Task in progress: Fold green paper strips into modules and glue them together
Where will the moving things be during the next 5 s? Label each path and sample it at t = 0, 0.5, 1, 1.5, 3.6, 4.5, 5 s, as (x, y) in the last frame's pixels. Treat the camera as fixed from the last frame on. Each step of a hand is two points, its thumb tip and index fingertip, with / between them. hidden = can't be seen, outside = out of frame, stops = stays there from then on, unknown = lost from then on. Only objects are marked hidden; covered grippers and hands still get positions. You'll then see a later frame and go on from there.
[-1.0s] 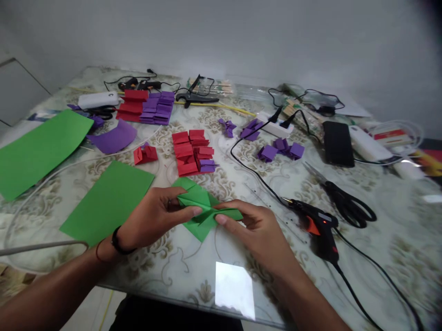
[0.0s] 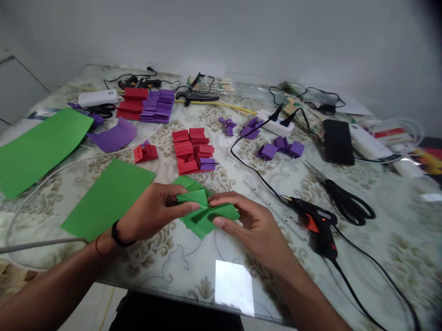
folded green paper strip: (208, 208) (208, 211) (212, 226) (217, 235) (216, 233) (212, 201) (209, 212)
left hand: (200, 205)/(189, 214) (204, 212)/(195, 218) (207, 226)/(214, 224) (203, 236)/(223, 231) (196, 230)/(218, 225) (188, 190)/(183, 210) (205, 212)/(201, 215)
right hand: (211, 217)/(210, 207) (209, 215)/(211, 214) (216, 226)/(214, 222) (223, 232)/(214, 230) (230, 230)/(226, 229) (229, 201)/(229, 206) (213, 212)/(215, 217)

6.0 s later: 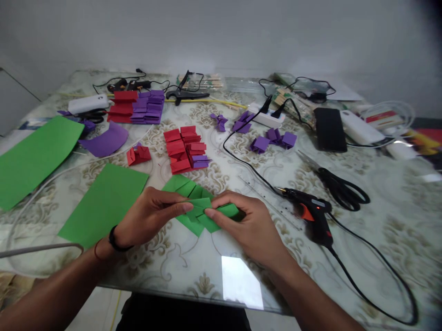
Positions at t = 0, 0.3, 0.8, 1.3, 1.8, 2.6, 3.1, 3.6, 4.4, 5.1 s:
folded green paper strip: (206, 210) (206, 211) (201, 212) (200, 210) (199, 209) (204, 207) (197, 194) (201, 200) (199, 182) (189, 177)
left hand: (194, 205)/(192, 219) (198, 212)/(187, 222) (198, 213)/(179, 225) (199, 214)/(193, 213) (197, 209)/(194, 211) (189, 208)/(199, 208) (182, 184)/(189, 179) (197, 207)/(195, 191) (180, 181)/(181, 204) (184, 189)/(181, 206)
right hand: (206, 207)/(210, 213) (203, 213)/(206, 217) (201, 215)/(202, 220) (205, 212)/(208, 215) (207, 209)/(211, 216) (224, 204)/(221, 209) (236, 206)/(223, 210) (208, 207)/(213, 216) (216, 193)/(217, 198) (221, 189)/(237, 198)

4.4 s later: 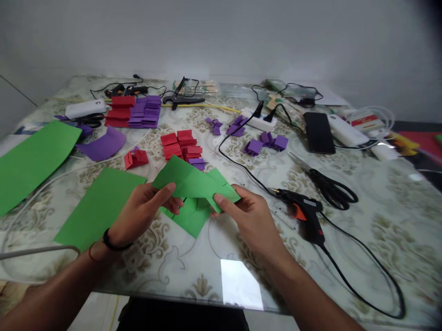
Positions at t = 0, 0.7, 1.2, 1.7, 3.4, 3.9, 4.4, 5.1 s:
folded green paper strip: (195, 185) (186, 180) (195, 196) (194, 187) (199, 203) (209, 199) (201, 201) (203, 199)
left hand: (176, 184)/(178, 207) (181, 191)/(178, 208) (194, 209)/(183, 216) (186, 201)/(179, 221) unknown
right hand: (212, 195)/(213, 200) (216, 192)/(232, 200) (190, 213)/(200, 234) (218, 194)/(221, 203) (193, 221)/(201, 237) (202, 214)/(214, 231) (195, 216)/(208, 234) (197, 215)/(209, 232)

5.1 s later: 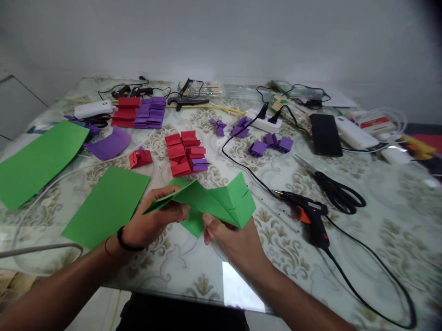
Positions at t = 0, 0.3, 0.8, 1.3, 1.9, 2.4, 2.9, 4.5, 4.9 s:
folded green paper strip: (206, 199) (211, 195) (209, 186) (197, 196) (193, 188) (190, 196) (193, 197) (199, 195) (176, 178)
left hand: (188, 209)/(177, 216) (185, 202)/(173, 208) (178, 198)/(169, 204) (204, 213)/(197, 232) (185, 204)/(182, 220) (190, 215)/(183, 224) (199, 220)/(191, 225) (196, 207)/(188, 224) (174, 190)/(173, 210)
right hand: (200, 214)/(212, 231) (205, 210)/(218, 226) (213, 204)/(220, 218) (195, 219)/(205, 232) (221, 201)/(227, 206) (197, 222)/(201, 221) (193, 219)/(200, 229) (200, 216)/(210, 223) (245, 185)/(249, 191)

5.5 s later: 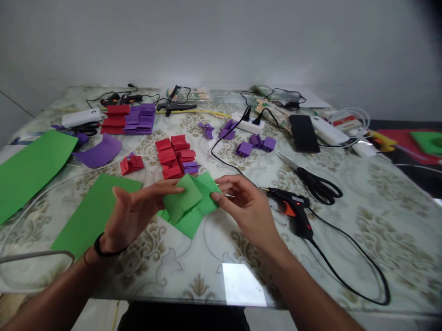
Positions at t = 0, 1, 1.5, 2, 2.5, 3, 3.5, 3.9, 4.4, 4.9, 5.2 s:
folded green paper strip: (191, 196) (187, 204) (195, 205) (194, 203) (198, 210) (194, 214) (197, 223) (193, 207) (197, 205) (197, 200) (198, 198)
left hand: (121, 187)/(179, 189) (180, 199)/(177, 199) (178, 206)/(186, 212) (179, 210)/(189, 202) (174, 206)/(187, 196) (183, 217)/(193, 207) (183, 225)/(192, 215) (182, 208)/(174, 210) (181, 209)/(163, 208) (172, 201)/(162, 202) (168, 199)/(166, 200)
right hand: (210, 194)/(214, 184) (198, 205)/(205, 211) (210, 193)/(207, 186) (217, 194)/(204, 195) (219, 209)/(211, 207) (217, 217)/(201, 214) (209, 233)/(192, 221) (209, 214)/(201, 216) (213, 203)/(218, 210) (211, 199)/(220, 212) (214, 197)/(220, 204)

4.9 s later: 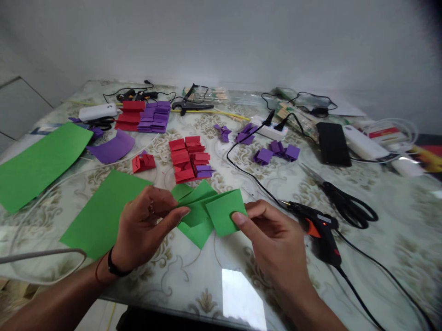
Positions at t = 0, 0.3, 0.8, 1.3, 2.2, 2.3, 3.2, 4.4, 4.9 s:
folded green paper strip: (214, 210) (215, 207) (216, 206) (215, 204) (208, 237) (207, 237) (201, 239) (192, 231) (203, 209)
left hand: (186, 208)/(176, 208) (181, 205)/(179, 207) (193, 212)/(183, 208) (184, 204)/(173, 188) (191, 246)/(204, 209) (189, 244)/(199, 198) (197, 246)/(202, 239) (192, 230)/(171, 208) (185, 207)/(187, 213)
right hand: (230, 211)/(239, 226) (233, 208)/(239, 217) (233, 208)/(243, 215) (236, 207)/(245, 213) (234, 238)/(233, 240) (234, 237)/(231, 241) (228, 239)/(231, 238) (223, 235)/(226, 238) (215, 226)/(218, 211)

